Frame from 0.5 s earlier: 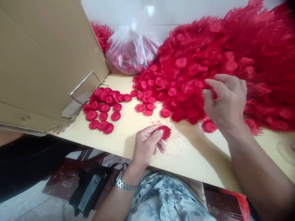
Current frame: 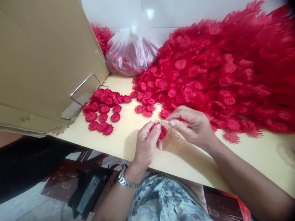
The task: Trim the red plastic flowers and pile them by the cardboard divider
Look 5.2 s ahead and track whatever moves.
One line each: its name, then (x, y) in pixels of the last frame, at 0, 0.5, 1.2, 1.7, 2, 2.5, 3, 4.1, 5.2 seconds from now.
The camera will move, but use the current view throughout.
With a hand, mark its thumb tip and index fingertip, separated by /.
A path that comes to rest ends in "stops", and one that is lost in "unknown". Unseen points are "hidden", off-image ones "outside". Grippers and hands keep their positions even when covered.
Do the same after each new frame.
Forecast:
red plastic flower stack: (161, 131) (164, 131) (164, 128) (167, 128) (170, 126) (170, 126) (168, 126) (168, 128) (165, 131)
left hand: (161, 124)/(158, 134) (159, 124)/(164, 137) (159, 127)/(160, 137) (165, 127)/(170, 130) (166, 129)/(170, 126) (169, 128)/(168, 131) (167, 130)/(166, 137) (165, 129)/(166, 131) (163, 128)/(163, 133)
right hand: (169, 123)/(168, 124) (167, 127)/(168, 130) (205, 92)/(203, 95) (164, 127)/(166, 128) (169, 123)/(170, 129) (169, 121)/(175, 133) (172, 126)/(165, 126) (167, 125)/(167, 130) (167, 124)/(166, 128)

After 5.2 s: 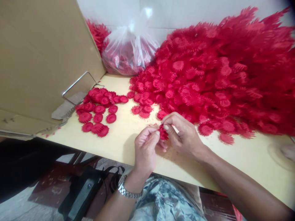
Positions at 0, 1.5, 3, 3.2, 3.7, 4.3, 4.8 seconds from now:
red plastic flower stack: (163, 133) (167, 131) (163, 134) (165, 132) (167, 128) (168, 129) (163, 131)
left hand: (160, 130)/(161, 135) (168, 133)/(166, 132) (161, 131)/(160, 135) (159, 132)/(160, 132) (161, 133)/(157, 128) (167, 133)/(168, 133) (161, 133)/(162, 137)
right hand: (165, 126)/(164, 130) (167, 128)/(171, 140) (199, 99)/(195, 104) (209, 84)/(205, 86) (163, 128)/(167, 130) (167, 125)/(170, 140) (166, 132)/(164, 130)

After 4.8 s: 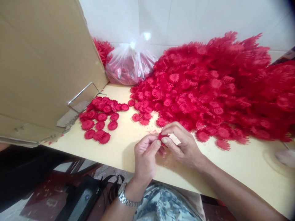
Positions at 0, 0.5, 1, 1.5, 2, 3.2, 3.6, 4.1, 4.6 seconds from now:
red plastic flower stack: (162, 138) (160, 137) (161, 137) (159, 141) (156, 141) (161, 142) (151, 143) (164, 142) (166, 139)
left hand: (160, 139)/(161, 143) (159, 140)/(156, 146) (157, 139)/(157, 140) (160, 138)/(160, 142) (159, 138)/(156, 150) (162, 142)/(162, 157) (151, 143)/(152, 155) (160, 141)/(165, 148) (168, 143)/(167, 147)
right hand: (164, 138)/(163, 137) (176, 121)/(174, 126) (169, 123)/(168, 122) (164, 137)/(165, 146) (162, 142)/(163, 140) (166, 139)/(163, 144) (191, 115)/(190, 119) (162, 139)/(163, 141) (168, 134)/(176, 146)

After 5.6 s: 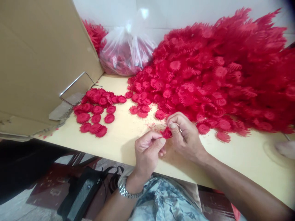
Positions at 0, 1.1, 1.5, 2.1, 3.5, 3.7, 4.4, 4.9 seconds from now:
red plastic flower stack: (167, 133) (166, 132) (166, 133) (163, 135) (166, 132) (167, 134) (161, 134) (161, 129)
left hand: (164, 138)/(163, 144) (164, 137)/(165, 138) (166, 136)/(167, 134) (163, 135)/(163, 139) (153, 131)/(157, 133) (157, 133)/(160, 132) (158, 134)/(158, 137) (155, 129)/(155, 132)
right hand: (170, 124)/(169, 131) (168, 128)/(171, 138) (165, 132)/(170, 140) (165, 137)/(169, 141) (166, 129)/(173, 137) (165, 129)/(174, 138) (163, 141)/(167, 145) (168, 131)/(167, 134)

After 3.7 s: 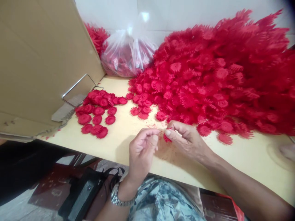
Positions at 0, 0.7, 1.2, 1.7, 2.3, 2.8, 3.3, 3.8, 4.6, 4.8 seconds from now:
red plastic flower stack: (167, 136) (162, 136) (161, 130) (159, 125) (130, 113) hidden hidden hidden hidden hidden
red plastic flower stack: hidden hidden hidden hidden (95, 132) (105, 127) (114, 133) (95, 126) (69, 116) (57, 139)
left hand: (158, 135)/(160, 134) (158, 136)/(159, 139) (156, 130)/(155, 133) (156, 126)/(159, 129) (95, 136)/(98, 131) (105, 133)/(109, 128) (112, 127)/(114, 125) (85, 103)/(91, 104) (74, 113)/(80, 113) (64, 132)/(68, 129)
right hand: (165, 131)/(175, 140) (163, 143)/(167, 147) (168, 133)/(167, 136) (161, 121)/(161, 126) (134, 116)/(134, 118) (119, 125)/(121, 129) (125, 134)/(121, 136) (93, 91)/(97, 90) (97, 102)/(98, 100) (108, 95)/(109, 96)

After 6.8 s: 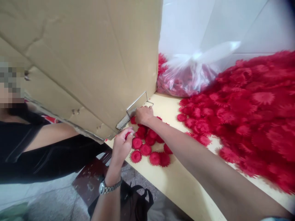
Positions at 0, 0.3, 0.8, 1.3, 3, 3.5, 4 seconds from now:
red plastic flower stack: (128, 136) (124, 140) (169, 165) (163, 174) outside outside outside
thin red plastic flower: (134, 119) (147, 111) hidden hidden hidden hidden hidden
left hand: (132, 133)/(136, 132) (130, 137)/(133, 133) (173, 161)/(176, 159) (168, 171)/(170, 167) outside outside (281, 195)/outside
right hand: (131, 116)/(132, 110) (154, 108)/(154, 109) (203, 138)/(207, 140) (181, 152)/(184, 157) unknown

